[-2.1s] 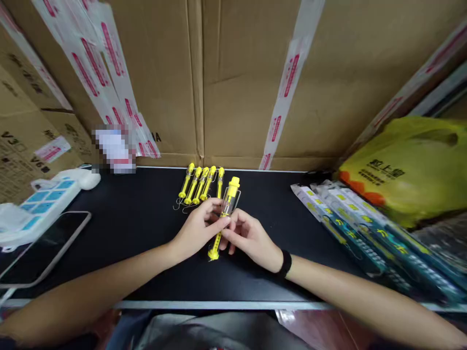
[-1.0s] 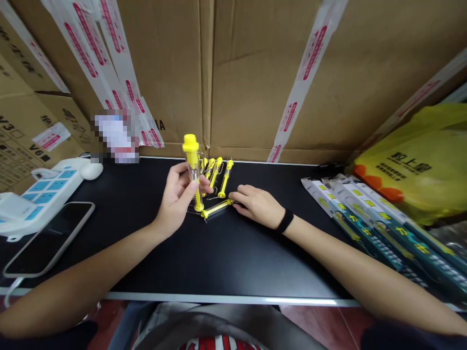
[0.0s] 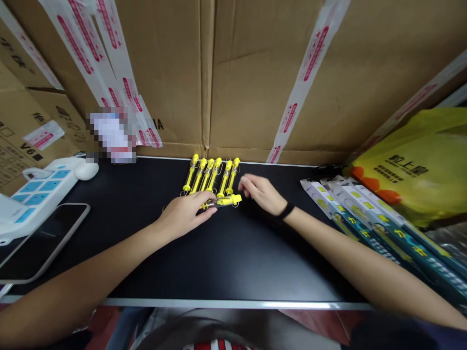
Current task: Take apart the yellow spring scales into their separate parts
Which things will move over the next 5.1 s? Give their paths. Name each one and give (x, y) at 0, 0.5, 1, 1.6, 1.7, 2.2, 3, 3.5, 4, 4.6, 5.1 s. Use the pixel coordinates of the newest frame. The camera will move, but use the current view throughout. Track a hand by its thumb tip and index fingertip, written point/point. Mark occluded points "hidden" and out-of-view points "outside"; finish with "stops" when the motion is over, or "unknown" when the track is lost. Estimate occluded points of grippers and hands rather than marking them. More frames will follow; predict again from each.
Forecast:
small yellow adjusting nut: (239, 198) (241, 207) (239, 210) stops
yellow tube end cap: (231, 200) (233, 207) (230, 211) stops
left hand: (213, 210)/(215, 202) (218, 217)/(216, 208) (214, 217)/(215, 211) (214, 218)/(213, 210) stops
right hand: (242, 180)/(239, 191) (241, 200)/(246, 217) (237, 210)/(241, 217) (237, 209)/(241, 218) (237, 210)/(241, 217) (236, 207)/(242, 220) (236, 208)/(240, 215) (237, 204)/(242, 216) (238, 202)/(240, 211) (237, 207)/(240, 208) (235, 216)/(238, 210)

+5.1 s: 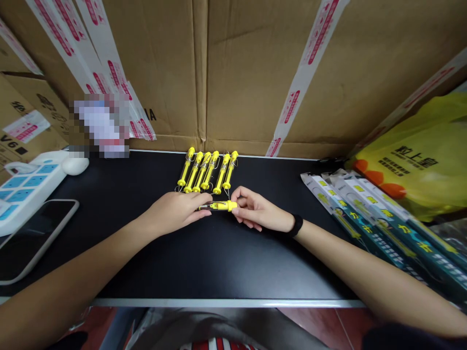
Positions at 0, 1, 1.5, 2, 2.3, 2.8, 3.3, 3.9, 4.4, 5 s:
right hand: (231, 212)/(236, 205) (234, 198)/(237, 211) (233, 210)/(236, 203) (232, 214)/(236, 206) (234, 203)/(236, 204) (233, 211)/(235, 204) (233, 202)/(237, 211) stops

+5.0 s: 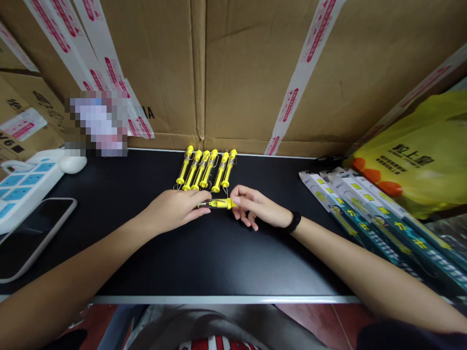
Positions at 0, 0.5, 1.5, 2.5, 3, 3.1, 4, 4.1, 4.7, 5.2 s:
yellow spring scale with clear tube: (203, 204) (202, 205) (203, 204) (200, 195) (200, 197) (200, 198) (205, 208) (207, 207) (203, 208) (198, 209)
small yellow adjusting nut: (234, 203) (234, 203) (235, 204) (224, 208) (231, 204) (233, 203) (249, 195) stops
yellow tube end cap: (225, 203) (226, 204) (226, 204) (222, 191) (221, 196) (221, 196) (231, 204) (231, 203) (229, 200) (230, 199)
left hand: (207, 210)/(207, 202) (207, 210)/(206, 201) (208, 211)/(207, 203) (206, 201)/(204, 190) (203, 203)/(205, 190) (203, 204)/(204, 189) (212, 212)/(220, 196) (215, 214)/(222, 196) (215, 216)/(220, 192) (177, 228)/(178, 203)
right hand: (231, 200)/(235, 204) (231, 211)/(234, 202) (232, 197)/(234, 212) (225, 215)/(224, 205) (255, 193)/(251, 196) (255, 195)/(250, 199) (224, 211)/(222, 214) (222, 213)/(221, 217) (227, 201)/(225, 216) (227, 198)/(225, 214)

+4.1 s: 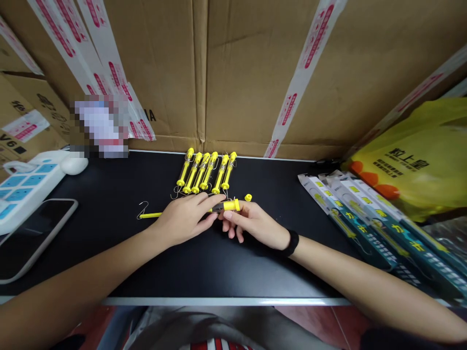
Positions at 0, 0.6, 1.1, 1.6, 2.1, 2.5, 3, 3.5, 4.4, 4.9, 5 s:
yellow spring scale with clear tube: (207, 209) (203, 209) (198, 211) (210, 205) (215, 201) (215, 204) (210, 200) (212, 209) (211, 221) stops
yellow tube end cap: (231, 205) (229, 202) (230, 201) (240, 191) (242, 190) (241, 193) (236, 190) (236, 210) (231, 223) (230, 220) (230, 219)
metal wire loop handle: hidden hidden hidden hidden hidden hidden hidden (236, 217) (236, 233) stops
left hand: (215, 215)/(222, 198) (215, 217)/(221, 194) (178, 230)/(178, 205) (219, 218)/(224, 194) (221, 207)/(232, 187) (221, 210)/(233, 189) (214, 207)/(227, 188) (211, 212)/(220, 205) (223, 229)/(213, 222) (222, 225)/(215, 219) (222, 226)/(214, 218)
right hand: (223, 215)/(222, 219) (227, 203)/(226, 217) (227, 200)/(225, 216) (237, 193)/(229, 206) (242, 197)/(231, 204) (239, 207)/(239, 216) (240, 205)/(238, 208) (241, 209)/(229, 206) (235, 219)/(223, 218) (235, 218)/(223, 216) (235, 216)/(222, 215)

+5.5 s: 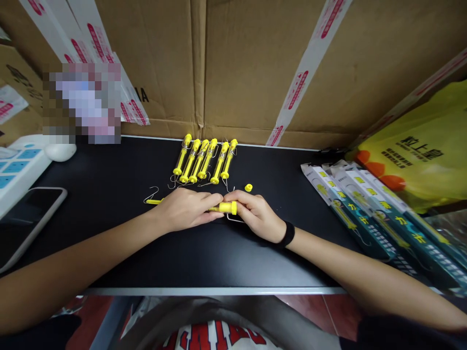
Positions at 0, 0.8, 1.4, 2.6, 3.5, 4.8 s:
metal wire loop handle: (234, 218) (235, 213) (234, 213) (235, 214) (240, 207) hidden
left hand: (219, 213)/(213, 206) (223, 210)/(217, 200) (221, 210)/(213, 201) (221, 212)/(213, 204) (214, 207)/(211, 200) (212, 205)/(220, 197)
right hand: (234, 204)/(222, 204) (232, 198)/(224, 201) (231, 198)/(224, 201) (229, 202)/(224, 208) (239, 195)/(237, 194) (235, 208)/(233, 199)

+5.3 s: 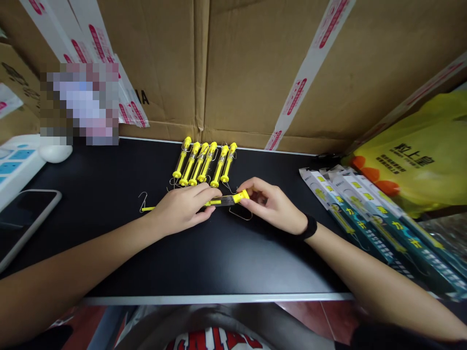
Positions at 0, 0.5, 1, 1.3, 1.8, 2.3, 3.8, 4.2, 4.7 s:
yellow tube end cap: (241, 196) (260, 191) (260, 192) (260, 192) (261, 192) (261, 192) (261, 192) (261, 192) hidden
left hand: (211, 206)/(219, 197) (212, 207)/(220, 198) (217, 213)/(223, 202) (202, 215)/(200, 188) (197, 210)/(203, 195) (200, 214)/(206, 203) (196, 212)/(202, 202) (197, 213)/(202, 203) (198, 212)/(206, 199)
right hand: (242, 202)/(239, 194) (263, 197)/(257, 191) (234, 217)/(233, 204) (238, 209)/(238, 203) (231, 218)/(229, 211) (235, 214)/(237, 204) (255, 197)/(256, 197) (248, 204)/(241, 193) (241, 207)/(238, 195)

